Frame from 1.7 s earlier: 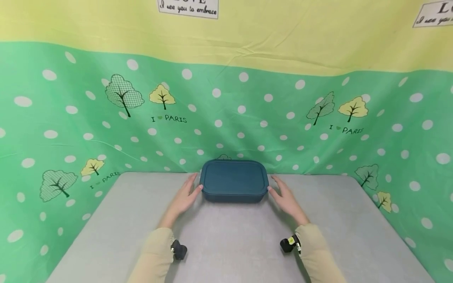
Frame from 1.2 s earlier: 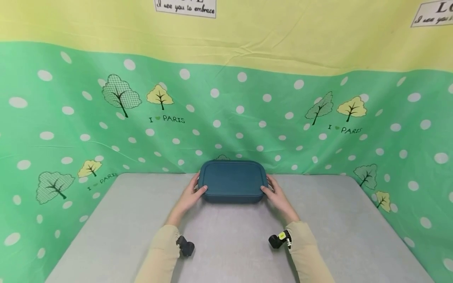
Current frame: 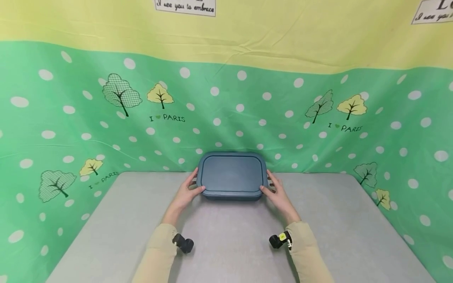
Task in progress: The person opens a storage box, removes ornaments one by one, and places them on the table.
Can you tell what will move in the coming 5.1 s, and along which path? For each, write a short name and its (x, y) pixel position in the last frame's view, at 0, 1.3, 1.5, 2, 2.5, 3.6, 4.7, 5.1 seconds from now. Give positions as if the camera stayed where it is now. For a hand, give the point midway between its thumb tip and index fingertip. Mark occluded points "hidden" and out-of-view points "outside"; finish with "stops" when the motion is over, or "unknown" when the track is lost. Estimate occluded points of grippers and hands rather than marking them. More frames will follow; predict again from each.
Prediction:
dark blue box lid: (232, 174) (235, 199) (235, 207) (235, 219) (233, 228) stops
left hand: (197, 179) (194, 202) (194, 207) (192, 218) (190, 223) (191, 196) (206, 181) (205, 180)
right hand: (263, 179) (270, 203) (272, 210) (272, 221) (270, 227) (268, 204) (238, 183) (228, 189)

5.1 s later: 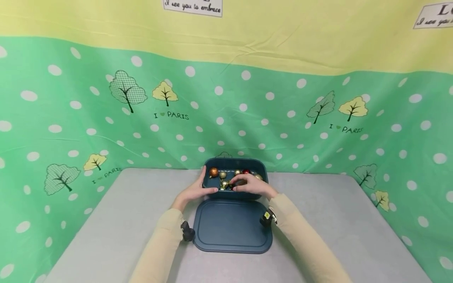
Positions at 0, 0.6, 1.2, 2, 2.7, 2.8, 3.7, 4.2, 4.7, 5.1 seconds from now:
small red ornament: (234, 189) (233, 190) hidden hidden (234, 180) (238, 179) (273, 178) (281, 190) (286, 190) (287, 192)
right hand: (230, 187) (228, 192) (226, 193) (223, 191) (231, 181) (235, 179) (272, 179) (280, 193) (284, 192) (285, 192)

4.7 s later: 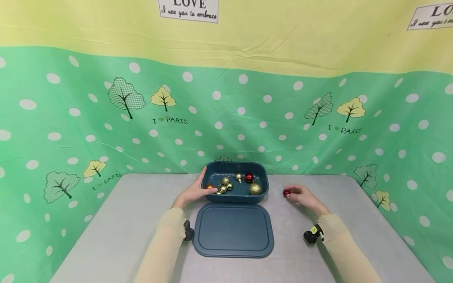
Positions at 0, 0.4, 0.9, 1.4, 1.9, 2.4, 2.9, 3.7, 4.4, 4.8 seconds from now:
large gold glitter ornament: (255, 189) (255, 189) (255, 189) (255, 189) (255, 189) (255, 189) (255, 189) (241, 191) (239, 191) (238, 188)
right hand: (285, 194) (285, 194) (288, 188) (276, 187) (263, 185) (254, 185) (247, 182) (239, 188) (238, 192) (237, 186)

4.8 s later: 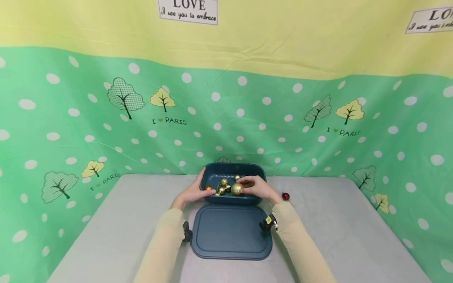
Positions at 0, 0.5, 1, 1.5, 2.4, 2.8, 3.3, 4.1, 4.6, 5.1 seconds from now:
large gold glitter ornament: (236, 189) (240, 187) (251, 185) (265, 184) (288, 193) (295, 195) (296, 197) stops
right hand: (236, 187) (239, 186) (251, 183) (265, 182) (289, 191) (297, 194) stops

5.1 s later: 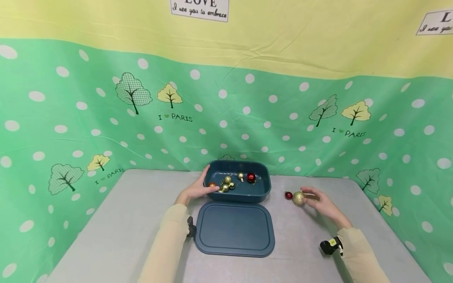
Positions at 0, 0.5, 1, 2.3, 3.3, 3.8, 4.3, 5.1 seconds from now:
small shiny gold ornament: (225, 188) (225, 188) (225, 188) (225, 188) (225, 190) (225, 190) (224, 189) (235, 181)
right hand: (301, 195) (288, 191) (272, 190) (226, 189) (218, 191) (220, 192) (219, 190) (230, 181)

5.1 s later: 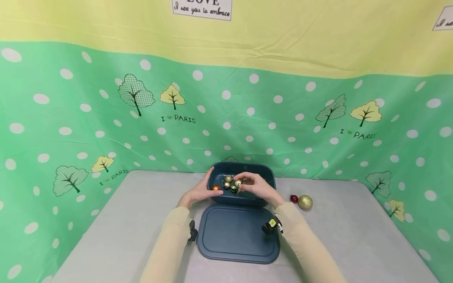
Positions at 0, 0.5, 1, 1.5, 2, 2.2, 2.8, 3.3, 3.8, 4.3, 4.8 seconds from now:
small shiny gold ornament: (239, 183) (254, 185) (277, 188) (291, 195) (296, 198) (296, 200) (295, 204) (295, 206) (294, 207) (294, 207) hidden
right hand: (234, 184) (251, 185) (274, 188) (288, 196) (295, 199) (295, 202) (295, 205) (295, 205) (290, 196) (278, 190) (262, 187)

